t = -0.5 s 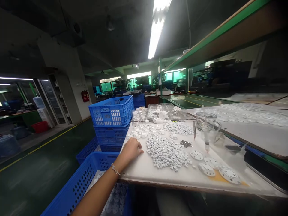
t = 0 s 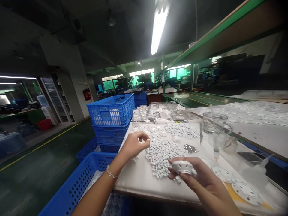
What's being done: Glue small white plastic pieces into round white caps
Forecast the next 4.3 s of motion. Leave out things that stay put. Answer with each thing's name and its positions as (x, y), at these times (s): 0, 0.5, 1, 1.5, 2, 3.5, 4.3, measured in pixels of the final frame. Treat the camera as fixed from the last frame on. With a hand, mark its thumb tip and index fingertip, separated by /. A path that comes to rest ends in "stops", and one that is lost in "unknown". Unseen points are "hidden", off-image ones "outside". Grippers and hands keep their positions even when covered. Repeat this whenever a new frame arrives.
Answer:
round white cap with holes: (182, 167) (202, 163) (200, 161) (200, 167) (203, 167) (205, 167) hidden
small white plastic piece: (148, 140) (198, 145) (189, 148) hidden hidden hidden hidden
left hand: (149, 141)/(150, 141) (205, 147)/(202, 146) (191, 150)/(191, 148) (193, 164)/(199, 163) (196, 164)/(203, 164) (201, 166)/(207, 165) (193, 166)/(199, 164)
right hand: (181, 168)/(175, 160) (198, 164)/(200, 160) (200, 161)/(196, 152) (201, 163)/(194, 157) (206, 163)/(197, 160) (208, 160)/(202, 166) unknown

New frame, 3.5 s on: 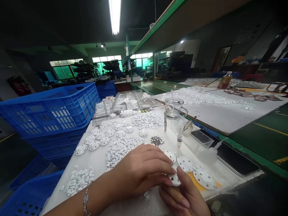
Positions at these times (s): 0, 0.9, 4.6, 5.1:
round white cap with holes: (174, 177) hidden (150, 180) (159, 174)
left hand: (171, 181)/(177, 176) (161, 180)/(167, 171) unknown

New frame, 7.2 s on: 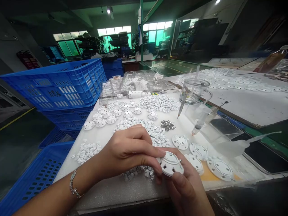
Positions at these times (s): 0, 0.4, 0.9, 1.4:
round white cap with holes: (170, 164) (174, 167) (180, 167) (157, 154)
left hand: (162, 169)/(165, 155) (169, 175)/(170, 156) (171, 177)/(181, 169) (158, 156)/(166, 150)
right hand: (172, 166)/(156, 151) (176, 172)/(157, 155) (197, 169)/(158, 156) (164, 159)/(176, 152)

